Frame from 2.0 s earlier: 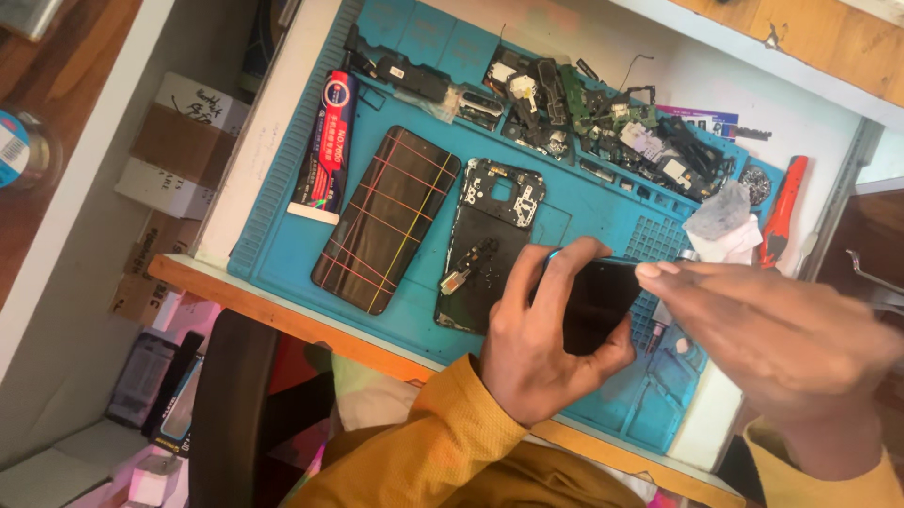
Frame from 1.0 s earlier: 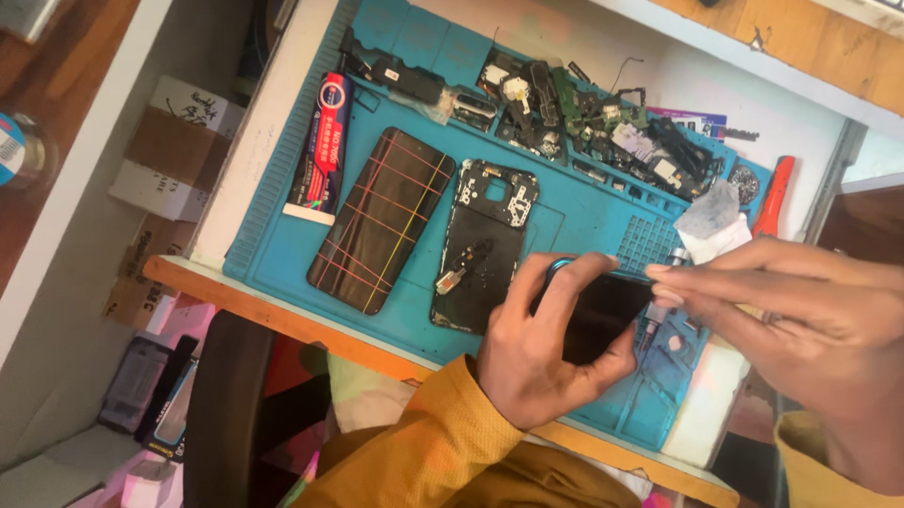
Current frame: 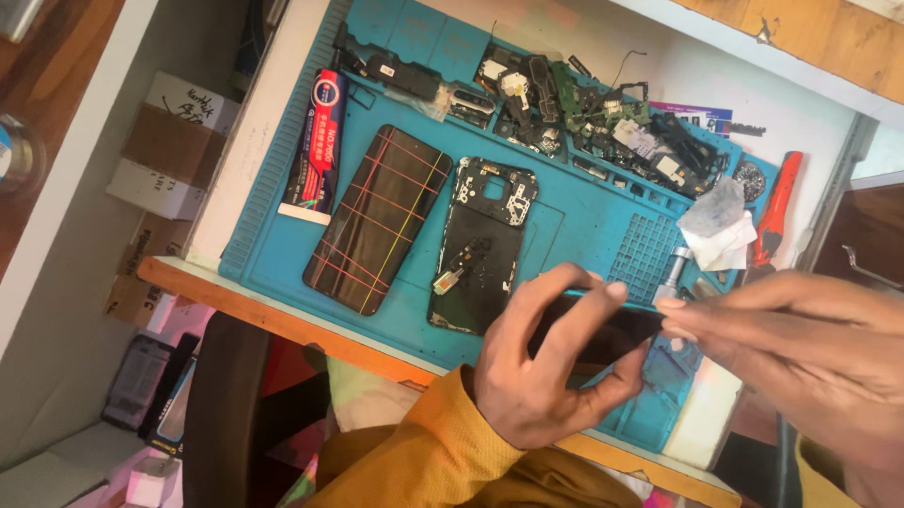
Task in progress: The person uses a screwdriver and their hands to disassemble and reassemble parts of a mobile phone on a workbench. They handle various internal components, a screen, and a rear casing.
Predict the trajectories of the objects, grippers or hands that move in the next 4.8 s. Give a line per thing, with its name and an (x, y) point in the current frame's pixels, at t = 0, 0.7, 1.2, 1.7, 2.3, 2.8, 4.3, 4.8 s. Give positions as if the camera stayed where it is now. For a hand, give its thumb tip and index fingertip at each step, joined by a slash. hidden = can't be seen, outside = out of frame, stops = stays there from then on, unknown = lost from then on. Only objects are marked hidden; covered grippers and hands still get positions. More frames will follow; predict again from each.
black smartphone with blue frame: (605, 332) (604, 346) (603, 356) (600, 350) (587, 346) (585, 341) hidden hidden
left hand: (630, 348)/(613, 287) (636, 355)/(644, 355) (646, 356)/(662, 347) (630, 355)/(656, 322) (622, 356)/(624, 328) (624, 346)/(614, 315) (634, 373)/(650, 318) (657, 328)/(658, 295)
right hand: (704, 333)/(687, 297) (703, 354)/(680, 314) (703, 374)/(675, 332) (697, 352)/(682, 313) (688, 357)/(680, 317) (680, 356)/(676, 314) (724, 369)/(685, 308) (742, 275)/(737, 253)

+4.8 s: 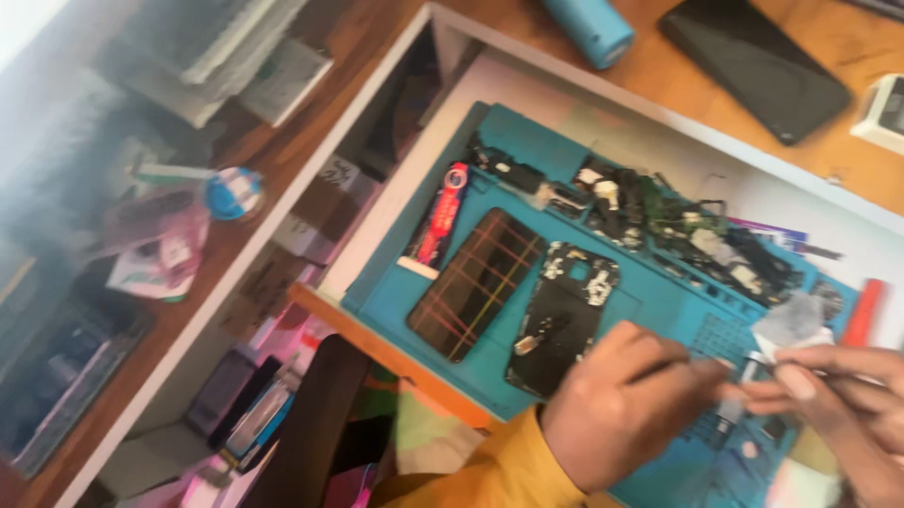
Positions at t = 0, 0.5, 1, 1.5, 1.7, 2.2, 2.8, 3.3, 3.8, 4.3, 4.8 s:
black smartphone with blue frame: hidden (653, 427) (627, 410) (607, 399) (614, 401) (621, 397) (610, 393) (609, 389) (615, 392) (616, 395) (634, 399)
small thin black pry tool: hidden hidden hidden hidden hidden (720, 327) (682, 345) (676, 345) (681, 346) (692, 357) (697, 372)
left hand: (718, 397)/(720, 368) (691, 374)/(702, 362) (692, 394)/(654, 363) (655, 368)/(643, 332) (662, 378)/(652, 343) (656, 371)/(658, 336) (640, 355)/(641, 327) (638, 355)/(639, 321) (644, 367)/(650, 324) (644, 375)/(655, 335) (666, 410)/(661, 344)
right hand: (799, 381)/(795, 362) (723, 378)/(703, 344) (683, 375)/(683, 379) (750, 343)/(726, 343) (751, 322)/(728, 335) (736, 343)/(733, 313) (694, 367)/(699, 339) (685, 361)/(705, 344) (686, 362)/(701, 358) (710, 374)/(709, 355) (717, 386)/(714, 362)

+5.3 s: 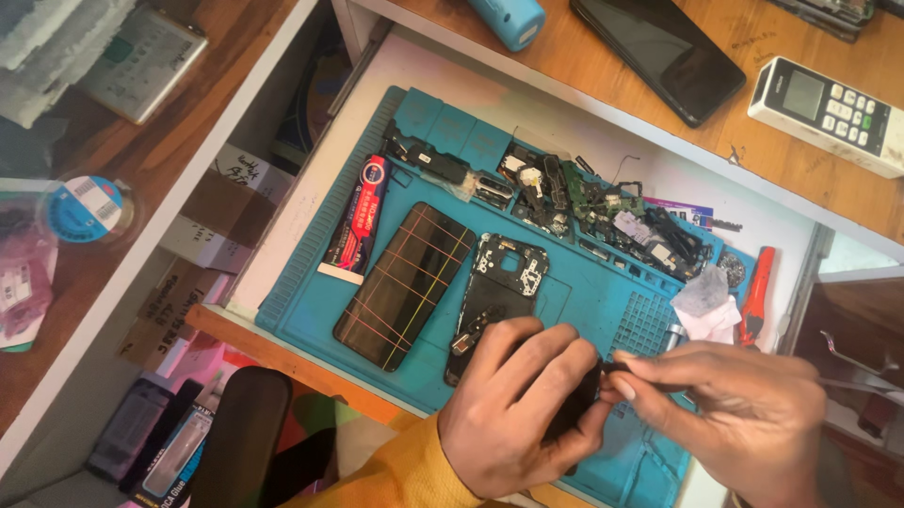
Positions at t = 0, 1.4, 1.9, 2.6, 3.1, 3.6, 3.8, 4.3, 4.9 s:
black smartphone with blue frame: (568, 401) (567, 414) (572, 430) (566, 433) (568, 441) (573, 433) (575, 425) (578, 418) (584, 406)
small thin black pry tool: (614, 367) hidden hidden hidden hidden hidden hidden hidden (635, 390)
left hand: (600, 402)/(586, 346) (589, 419)/(587, 362) (592, 432)/(584, 386) (601, 435)/(565, 392) (603, 450)/(576, 401) (608, 443)/(566, 407) (625, 454)/(554, 401) (624, 441)/(568, 401) (607, 408)/(585, 355)
right hand: (634, 377)/(643, 350) (621, 413)/(632, 384) (611, 429)/(621, 404) (620, 449)/(617, 418) (614, 450)/(632, 433) (651, 460)/(633, 420) (667, 448)/(640, 414) (659, 448)/(644, 412) (662, 401)/(657, 371)

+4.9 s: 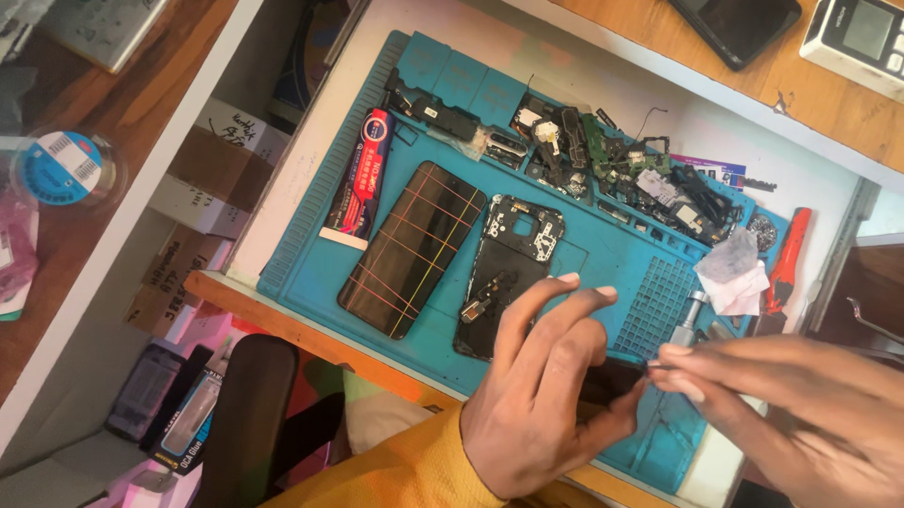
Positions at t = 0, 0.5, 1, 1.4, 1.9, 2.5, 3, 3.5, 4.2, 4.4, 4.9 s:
black smartphone with blue frame: (600, 384) (607, 366) (612, 367) (613, 365) (627, 383) (620, 416) (618, 419) (595, 402) (589, 411) (585, 391) (609, 420)
small thin black pry tool: (657, 365) hidden hidden hidden hidden hidden hidden hidden hidden hidden (671, 412)
left hand: (625, 385)/(603, 330) (626, 373)/(611, 320) (628, 373)/(613, 317) (633, 377)/(620, 318) (645, 381)/(631, 336) (637, 398)/(637, 423) (625, 397)/(647, 422) (643, 397)/(642, 380) (642, 401)/(635, 398) (638, 392)/(627, 375) (644, 421)/(636, 415)
right hand: (687, 378)/(683, 345) (679, 373)/(670, 335) (689, 385)/(660, 344) (710, 438)/(657, 357) (708, 405)/(665, 358) (706, 466)/(665, 412) (702, 461)/(667, 421) (706, 447)/(663, 395) (735, 458)/(656, 396) (715, 415)/(664, 378) (732, 447)/(674, 391)

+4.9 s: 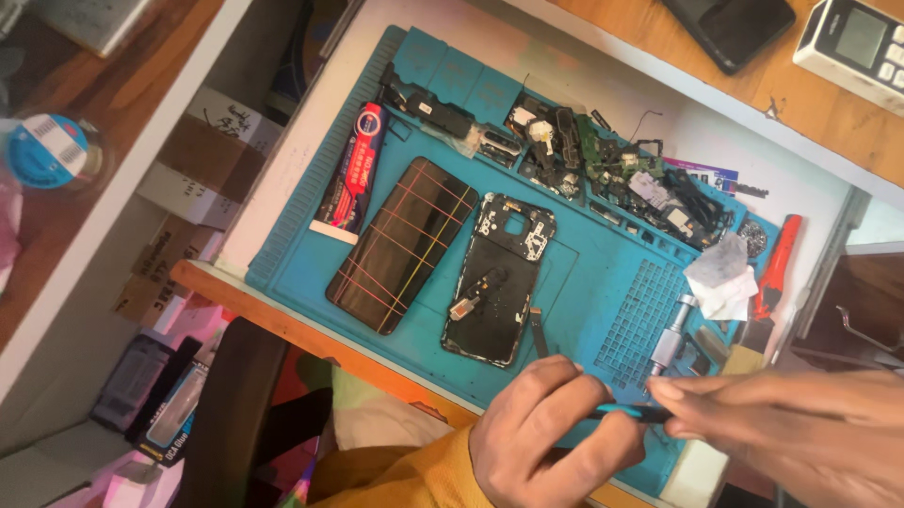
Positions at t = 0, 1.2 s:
black smartphone with blue frame: (593, 421) (599, 356)
small thin black pry tool: (657, 413) (638, 330)
left hand: (628, 422)/(620, 417) (622, 365)/(610, 307)
right hand: (716, 449)/(659, 392) (664, 334)/(672, 302)

